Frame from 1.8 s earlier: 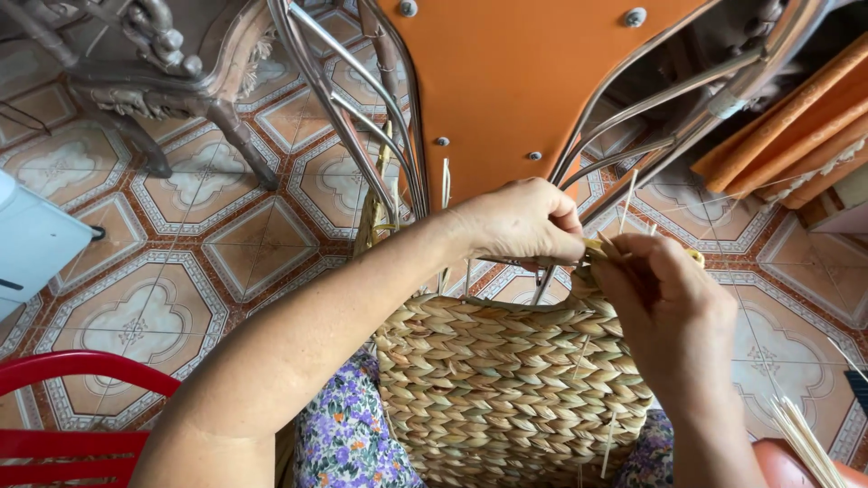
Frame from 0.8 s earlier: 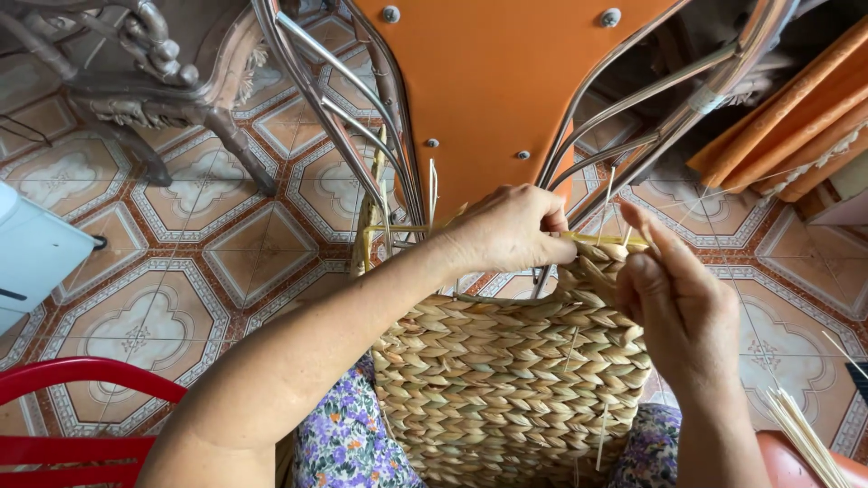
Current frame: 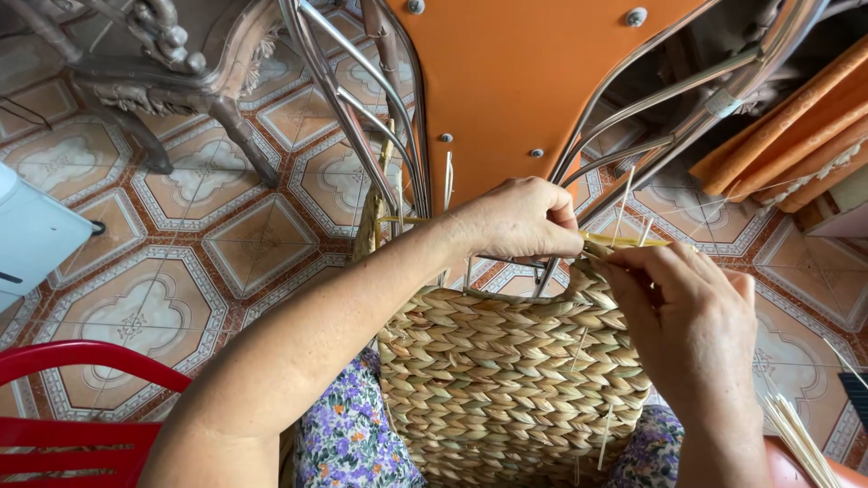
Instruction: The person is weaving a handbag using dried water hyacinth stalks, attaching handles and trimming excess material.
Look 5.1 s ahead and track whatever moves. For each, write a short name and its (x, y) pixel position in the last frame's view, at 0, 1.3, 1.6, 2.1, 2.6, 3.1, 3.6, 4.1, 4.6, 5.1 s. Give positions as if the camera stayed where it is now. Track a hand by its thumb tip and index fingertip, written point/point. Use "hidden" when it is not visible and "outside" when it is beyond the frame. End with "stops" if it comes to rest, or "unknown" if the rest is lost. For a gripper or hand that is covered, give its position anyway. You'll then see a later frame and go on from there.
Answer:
left hand: (572, 251)/(560, 245) (564, 248)/(576, 247) (567, 243)/(577, 245) (569, 245)/(572, 253) (570, 247)/(569, 253) (562, 246)/(569, 251) (571, 246)/(566, 254) (554, 237)/(565, 247) (574, 259)/(566, 250) (560, 260)/(547, 254)
right hand: (607, 271)/(617, 264) (573, 265)/(604, 269) (571, 262)/(601, 266) (571, 267)/(595, 264) (572, 256)/(598, 255) (575, 254)/(596, 252) (578, 276)/(598, 262) (603, 270)/(611, 253) (607, 275)/(615, 258) (587, 273)/(597, 259)

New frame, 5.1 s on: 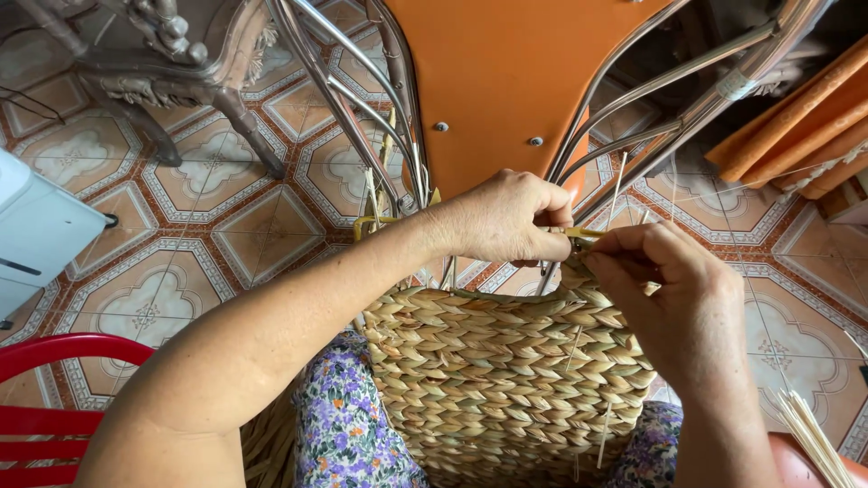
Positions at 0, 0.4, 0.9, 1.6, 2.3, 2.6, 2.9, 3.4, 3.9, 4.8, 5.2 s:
left hand: (563, 250)/(551, 243) (562, 221)/(542, 240) (560, 232)/(570, 240) (562, 229)/(567, 241) (542, 210)/(542, 224) (549, 226)/(556, 238) (552, 223)/(557, 235) (556, 230)/(559, 240) (558, 227)/(560, 240) (482, 188)/(476, 191) (559, 186)/(543, 201)
right hand: (592, 263)/(602, 248) (574, 247)/(593, 249) (570, 250)/(591, 245) (567, 242)/(589, 238) (574, 269)/(595, 246) (567, 252)/(597, 242) (562, 240)/(589, 238) (563, 260)/(576, 241) (565, 242)/(585, 237) (616, 195)/(594, 189) (540, 240)/(527, 239)

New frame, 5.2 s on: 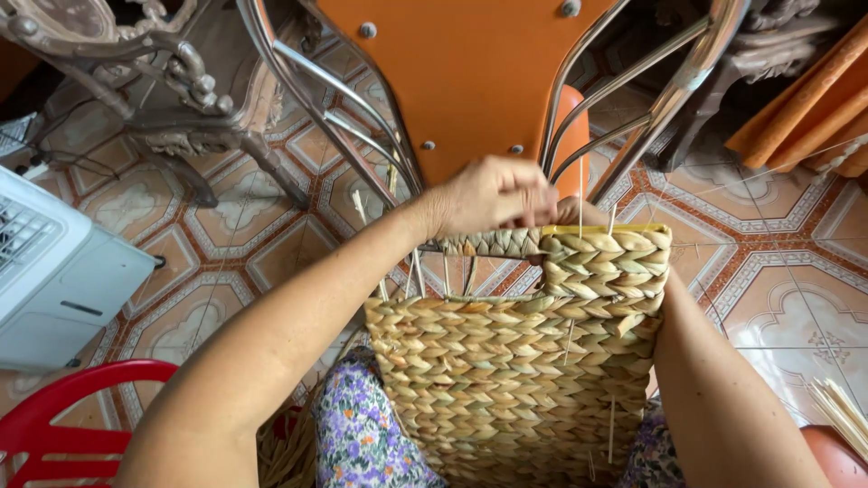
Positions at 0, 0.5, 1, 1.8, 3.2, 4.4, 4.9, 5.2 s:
left hand: (547, 191)/(536, 207) (558, 227)/(564, 215) (550, 229)/(578, 214) (552, 275)/(577, 246) (494, 174)/(511, 186) (621, 273)/(614, 243) (609, 254)/(595, 240) (588, 226)/(588, 242)
right hand: (539, 245)/(527, 244) (582, 199)/(564, 203) (608, 187)/(600, 172) (591, 223)/(577, 221) (587, 214)/(609, 142) (661, 311)/(653, 297) (626, 261)/(643, 255) (616, 271)/(621, 247)

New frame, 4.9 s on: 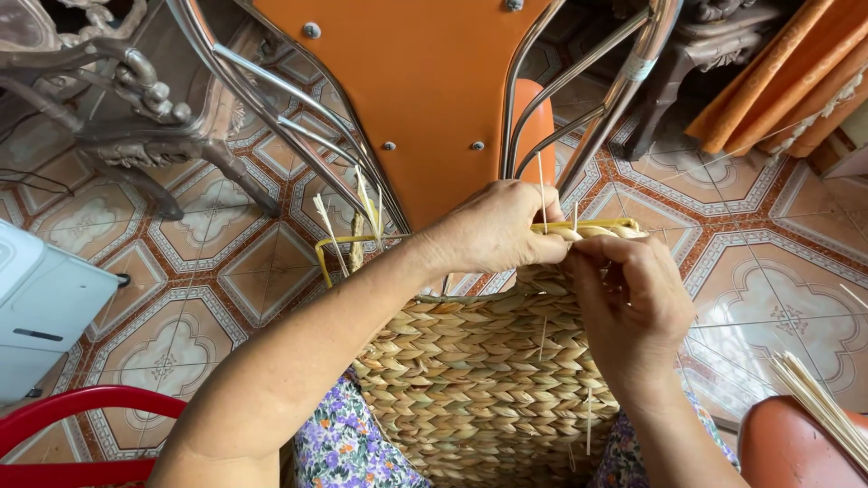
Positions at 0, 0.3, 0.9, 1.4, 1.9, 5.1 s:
woven water hyacinth handbag: (488, 373) (481, 374) (479, 377) (485, 369) (487, 367) (472, 386)
left hand: (562, 248)/(550, 236) (541, 223)/(543, 238) (550, 239)/(562, 243) (540, 186)/(528, 187) (534, 223)/(561, 233) (595, 318)/(589, 314)
right hand: (577, 254)/(591, 248) (569, 265)/(570, 241) (566, 284)/(567, 250) (578, 225)/(560, 212) (604, 251)/(584, 237) outside

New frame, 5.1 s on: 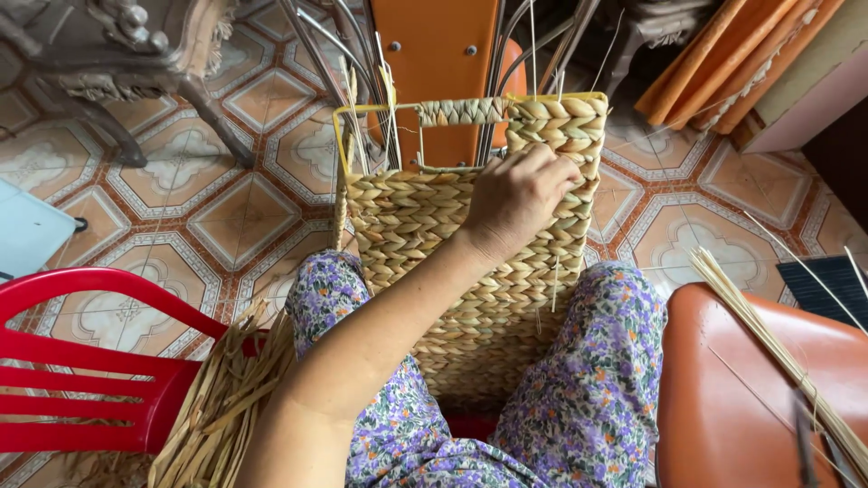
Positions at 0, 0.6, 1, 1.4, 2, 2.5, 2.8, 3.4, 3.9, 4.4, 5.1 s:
woven water hyacinth handbag: (468, 251) (477, 249) (478, 246) (474, 240) (477, 236) (479, 240) (478, 241) (482, 241) stops
metal scissors: (806, 436) (627, 235) (615, 243) (634, 245) (639, 243) (636, 242) (634, 244) (633, 242) (630, 241) (655, 266) (644, 284)
left hand: (573, 182)/(569, 178) (593, 178)/(594, 173) (597, 141)/(588, 137) (587, 92)/(581, 90) (567, 52)/(569, 47) (576, 73)/(570, 79) (565, 73)/(558, 81) (568, 96)/(566, 92) (571, 89)/(568, 80) (577, 259)/(546, 258) (555, 296)/(550, 305)
right hand: (795, 452)/(819, 415) (627, 287)/(646, 229) (617, 290)/(632, 239) (617, 280)/(651, 242) (621, 275)/(657, 242) (627, 280)/(654, 241) (626, 280)/(654, 243) (628, 283)/(654, 243) (624, 282)/(649, 242) (660, 307)/(680, 258) (676, 309)/(653, 268)

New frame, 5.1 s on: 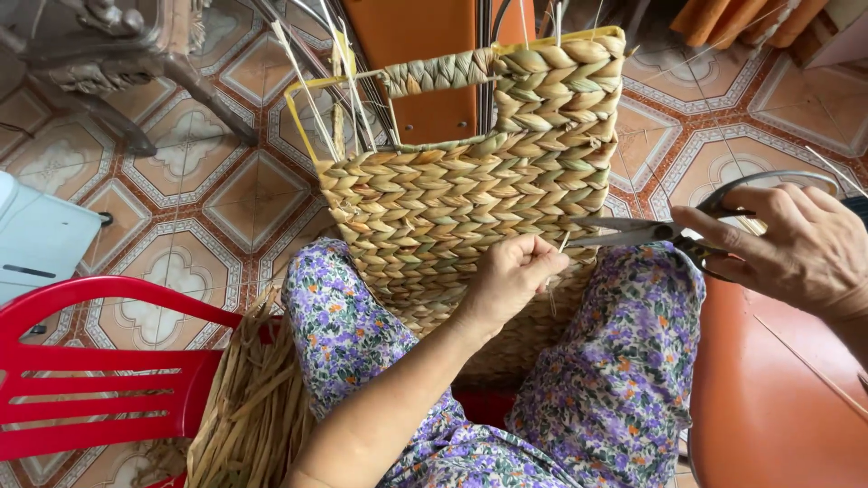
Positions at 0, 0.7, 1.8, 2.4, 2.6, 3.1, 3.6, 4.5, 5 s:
metal scissors: (667, 232) (622, 224) (674, 263) (622, 267) (602, 269) (606, 278) (600, 272) (783, 120) (676, 43)
left hand: (564, 257)/(560, 266) (580, 256)/(576, 266) (569, 302)/(577, 311) (561, 300)/(563, 318) (558, 296)/(561, 316) (550, 296)/(553, 312) (558, 303)/(561, 319) (489, 248)/(494, 234) outside
right hand: (706, 256)/(676, 214) (674, 219)/(620, 200) (714, 270)/(678, 246) (680, 240)/(611, 245) (654, 250)/(588, 250) (664, 261)/(593, 254) (656, 256)/(577, 251) (759, 190)/(776, 108) (678, 102)/(672, 24)

